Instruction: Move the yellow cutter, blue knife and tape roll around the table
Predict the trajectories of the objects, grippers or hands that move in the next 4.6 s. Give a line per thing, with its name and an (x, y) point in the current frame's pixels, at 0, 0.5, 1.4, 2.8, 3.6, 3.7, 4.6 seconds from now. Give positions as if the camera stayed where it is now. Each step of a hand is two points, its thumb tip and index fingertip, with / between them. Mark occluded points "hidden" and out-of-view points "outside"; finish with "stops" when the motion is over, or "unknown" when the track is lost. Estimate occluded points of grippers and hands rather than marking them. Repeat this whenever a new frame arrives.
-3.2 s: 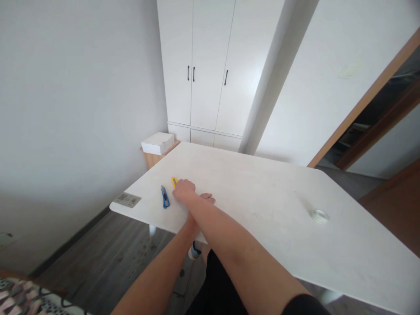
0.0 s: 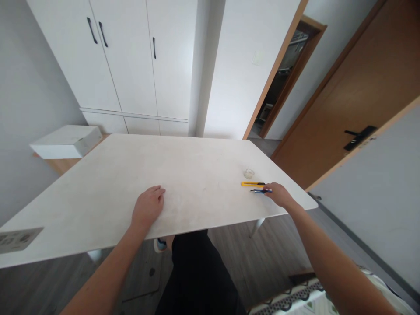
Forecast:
right hand: (266, 193)/(263, 191) (230, 187)/(227, 183) (195, 195)/(198, 182) unknown

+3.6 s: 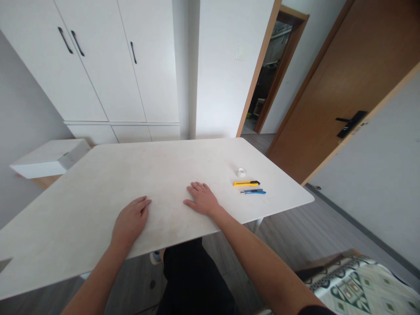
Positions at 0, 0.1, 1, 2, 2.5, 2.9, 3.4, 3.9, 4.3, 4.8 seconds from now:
yellow cutter: (246, 184) (246, 184) (246, 184) (246, 184) (246, 184) (246, 184) (245, 183) (243, 183) (250, 170) (240, 167)
blue utility knife: (253, 192) (253, 192) (253, 192) (253, 192) (253, 192) (253, 191) (249, 182) (247, 185) (252, 174) (242, 169)

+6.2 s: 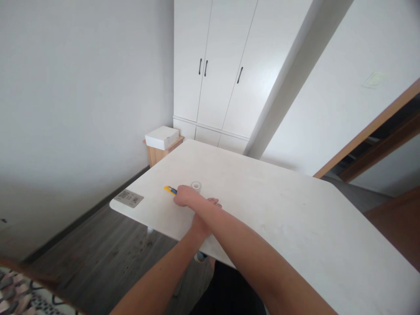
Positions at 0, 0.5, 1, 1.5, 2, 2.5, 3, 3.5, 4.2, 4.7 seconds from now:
right hand: (180, 197)/(179, 194) (192, 195)/(193, 192) (277, 231)/(278, 219) (276, 239)/(279, 224) stops

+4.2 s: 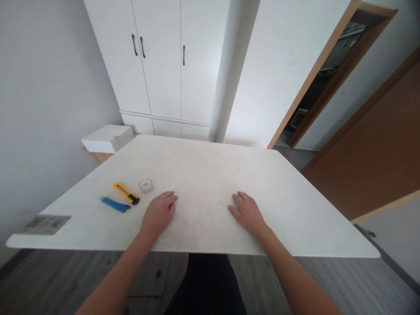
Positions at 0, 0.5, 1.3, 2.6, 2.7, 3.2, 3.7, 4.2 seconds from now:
clear tape roll: (146, 186) (147, 185) (213, 189) (214, 195) (214, 195) (214, 195) (216, 193) (213, 195)
right hand: (230, 205)/(232, 196) (153, 193)/(144, 178) (213, 194)/(208, 188) (217, 201)/(209, 194) (217, 201)/(210, 194) (217, 200)/(210, 194) (231, 194)/(222, 174) (215, 202)/(208, 193)

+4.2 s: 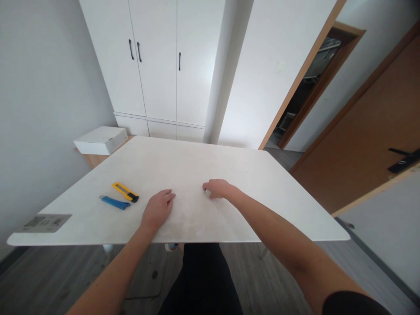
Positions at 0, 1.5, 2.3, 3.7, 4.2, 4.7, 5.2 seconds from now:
yellow cutter: (125, 192) (125, 192) (211, 187) (247, 199) stops
blue utility knife: (115, 202) (115, 202) (115, 202) (115, 202) (111, 203) (206, 187) (255, 208)
clear tape roll: (208, 192) (242, 186) stops
right hand: (210, 199)/(203, 190) (148, 187)/(149, 189) (220, 190)/(217, 189) (214, 193)/(212, 194) (110, 207)/(115, 200) (207, 194)/(208, 191) (259, 212)/(255, 206)

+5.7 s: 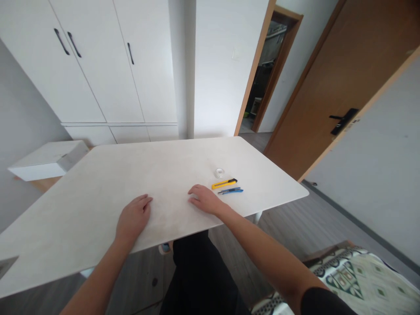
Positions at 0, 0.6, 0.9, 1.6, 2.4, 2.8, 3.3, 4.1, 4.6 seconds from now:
blue utility knife: (231, 191) (231, 191) (231, 191) (231, 191) (231, 191) (231, 191) (231, 191) (226, 182) (229, 188)
right hand: (191, 200)/(189, 195) (178, 204)/(180, 191) (178, 204)/(180, 191) (178, 204)/(180, 191) (178, 204)/(180, 191) (178, 204)/(180, 191) (180, 203)/(180, 193) (229, 184)/(224, 182) (230, 189)/(227, 185)

